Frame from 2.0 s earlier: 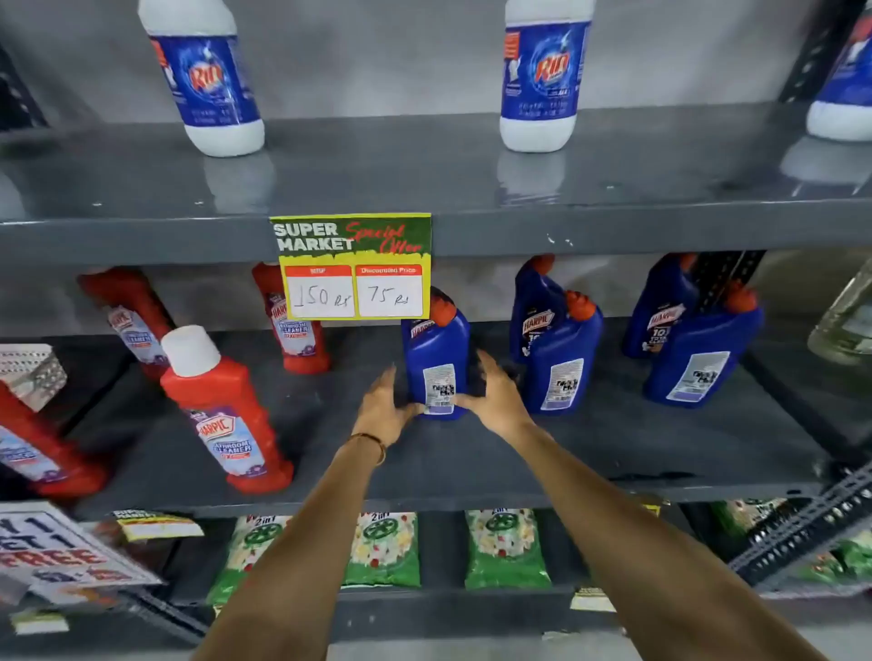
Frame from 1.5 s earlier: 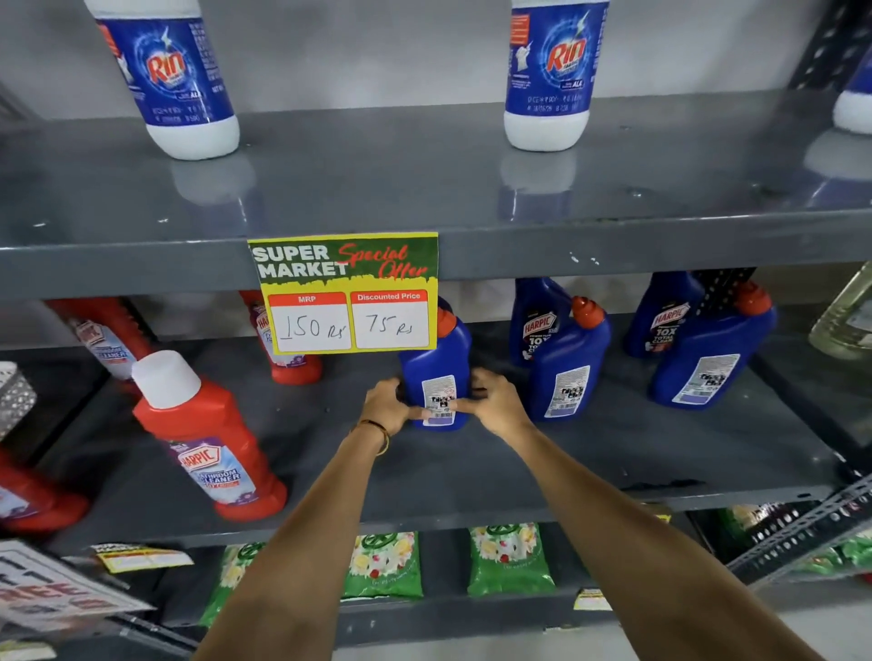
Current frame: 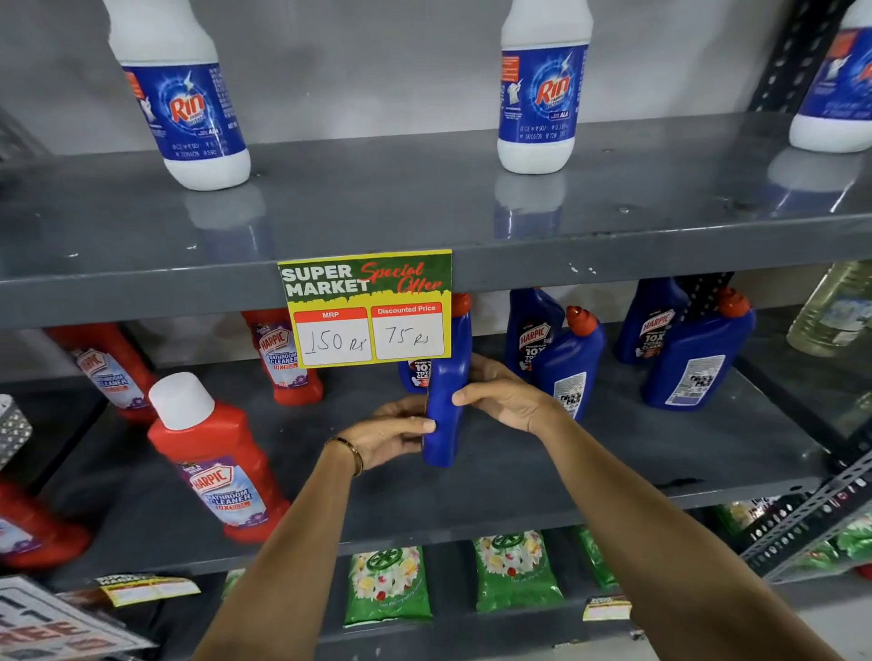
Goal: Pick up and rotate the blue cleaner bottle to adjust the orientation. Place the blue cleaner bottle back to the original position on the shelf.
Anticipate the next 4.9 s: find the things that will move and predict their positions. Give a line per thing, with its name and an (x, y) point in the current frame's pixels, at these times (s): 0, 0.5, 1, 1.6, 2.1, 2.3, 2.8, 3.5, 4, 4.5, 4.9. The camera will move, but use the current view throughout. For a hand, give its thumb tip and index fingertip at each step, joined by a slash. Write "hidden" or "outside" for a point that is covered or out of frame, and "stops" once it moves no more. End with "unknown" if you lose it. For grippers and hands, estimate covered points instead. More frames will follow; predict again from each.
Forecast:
blue Harpic bottle with orange cap: (447, 388) (440, 389) (434, 391) (428, 393) stops
blue Harpic bottle with orange cap: (567, 367) (567, 367) (567, 367) (567, 367) (567, 367) (567, 367) (567, 370) (596, 355) (603, 363) (580, 367) (569, 373)
left hand: (441, 431)/(451, 406) (452, 419)/(421, 393) (438, 432)/(407, 414) (432, 442)/(398, 428) (501, 448)/(473, 429) (534, 425)/(505, 393) (561, 421)/(532, 384) (603, 402)/(570, 380) (588, 405)/(590, 383) (575, 416)/(544, 391) (565, 423)/(540, 398)
right hand: (447, 401)/(430, 362) (454, 391)/(446, 362) (455, 391)/(445, 355) (462, 404)/(465, 364) (565, 426)/(568, 411) (580, 410)/(598, 390) (574, 401)/(574, 374) (576, 376)/(575, 342) (608, 372)/(583, 348) (601, 371)/(587, 341) (593, 385)/(581, 355)

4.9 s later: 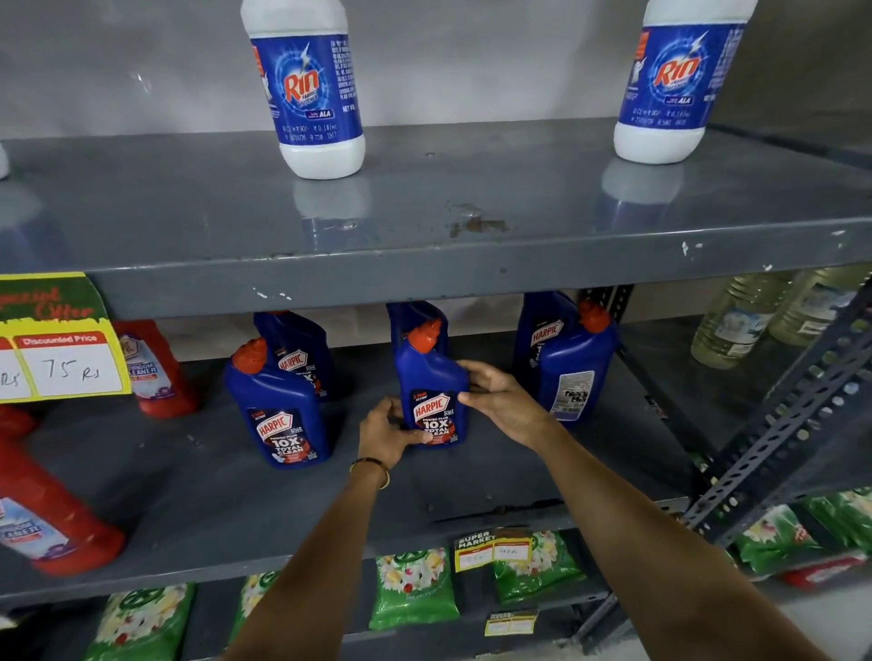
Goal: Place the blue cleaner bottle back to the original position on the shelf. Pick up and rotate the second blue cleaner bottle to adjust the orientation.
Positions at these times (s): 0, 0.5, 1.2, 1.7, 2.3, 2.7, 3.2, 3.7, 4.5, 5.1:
blue Harpic bottle with orange cap: (575, 368) (575, 368) (575, 368) (571, 368) (593, 361) (598, 371) (577, 365) (576, 366) (571, 366) (601, 412)
left hand: (432, 440)/(411, 414) (427, 445)/(398, 433) (544, 420)/(514, 390) (572, 407)/(545, 376) (598, 395)/(572, 379) (588, 411)/(586, 386) (590, 399)/(550, 383) (580, 406)/(544, 392) (563, 414)/(545, 404) (583, 461)/(565, 455)
right hand: (456, 401)/(450, 369) (479, 405)/(497, 379) (581, 387)/(616, 364) (581, 386)/(587, 365) (570, 372)/(581, 333) (594, 373)/(580, 352) (604, 359)/(590, 340) (606, 367)/(594, 343) (583, 410)/(581, 394) (612, 459)/(612, 441)

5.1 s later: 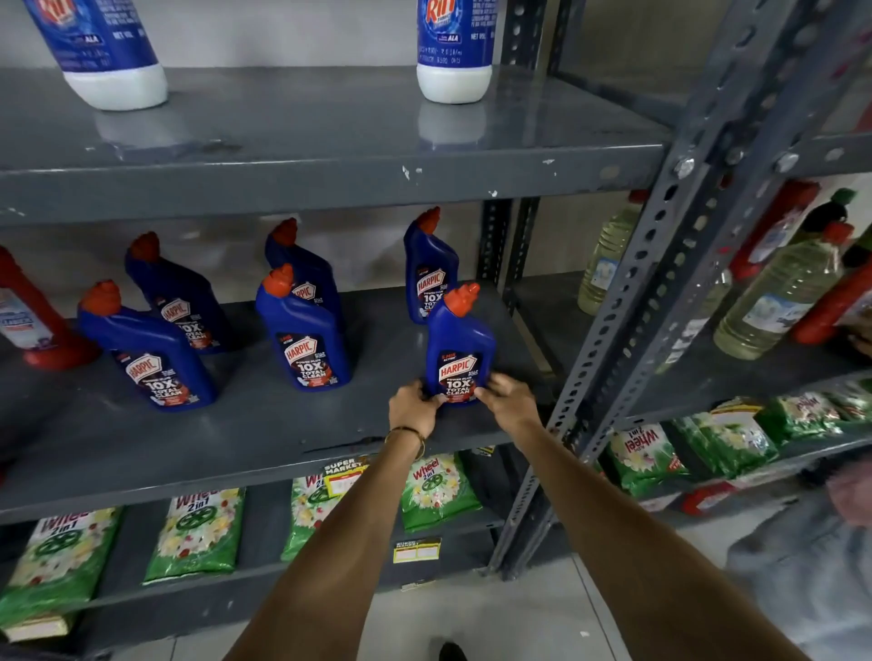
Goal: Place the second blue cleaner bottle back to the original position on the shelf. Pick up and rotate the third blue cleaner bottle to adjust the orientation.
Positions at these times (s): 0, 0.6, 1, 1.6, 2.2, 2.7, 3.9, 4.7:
blue Harpic bottle with orange cap: (302, 335) (302, 335) (302, 335) (302, 335) (307, 336) (304, 345) (294, 390) (288, 390)
blue Harpic bottle with orange cap: (459, 350) (465, 367) stops
left hand: (444, 395)/(434, 391) (449, 415)/(435, 408) (419, 417)/(410, 414) (288, 418)/(288, 432) (286, 386)/(273, 363) (291, 389)/(290, 380) (268, 433)/(262, 415) (110, 437)/(105, 420)
right hand: (475, 393)/(482, 379) (482, 411)/(487, 397) (488, 418)/(500, 405) (404, 425)/(420, 422) (326, 378)/(352, 354) (330, 383)/(345, 363) (331, 442)/(347, 406) (194, 447)/(234, 424)

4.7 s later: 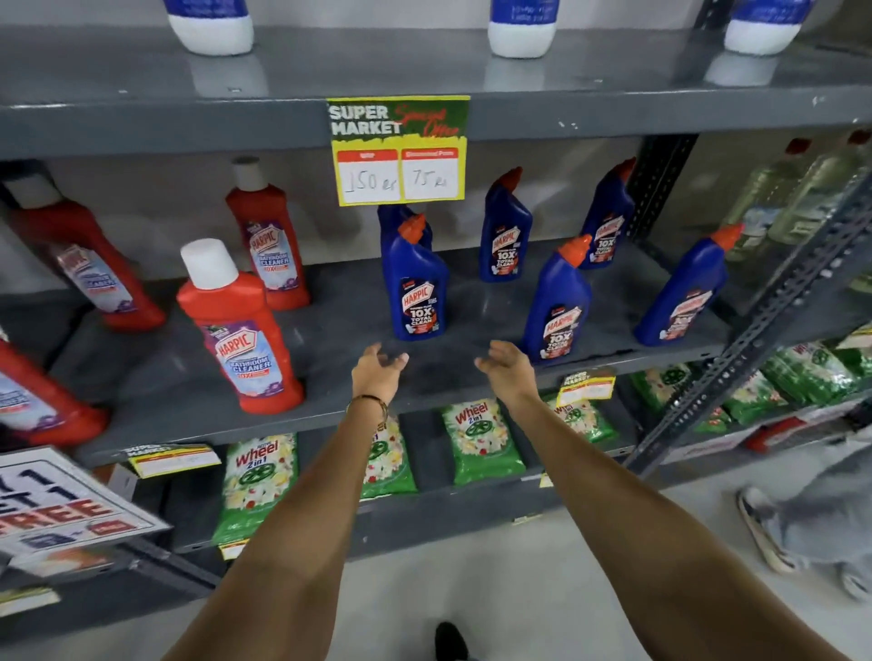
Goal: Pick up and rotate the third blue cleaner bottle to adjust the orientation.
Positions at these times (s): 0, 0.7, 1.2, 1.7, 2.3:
blue Harpic bottle with orange cap: (416, 286) (420, 288) (427, 308) (431, 326) (430, 331)
left hand: (406, 353)/(380, 344) (417, 329)/(405, 315) (416, 346)/(402, 331) (417, 366)/(404, 353) (412, 370)/(388, 354)
right hand: (477, 360)/(491, 345) (435, 317)/(436, 300) (446, 335)/(443, 320) (451, 355)/(449, 339) (457, 365)/(462, 344)

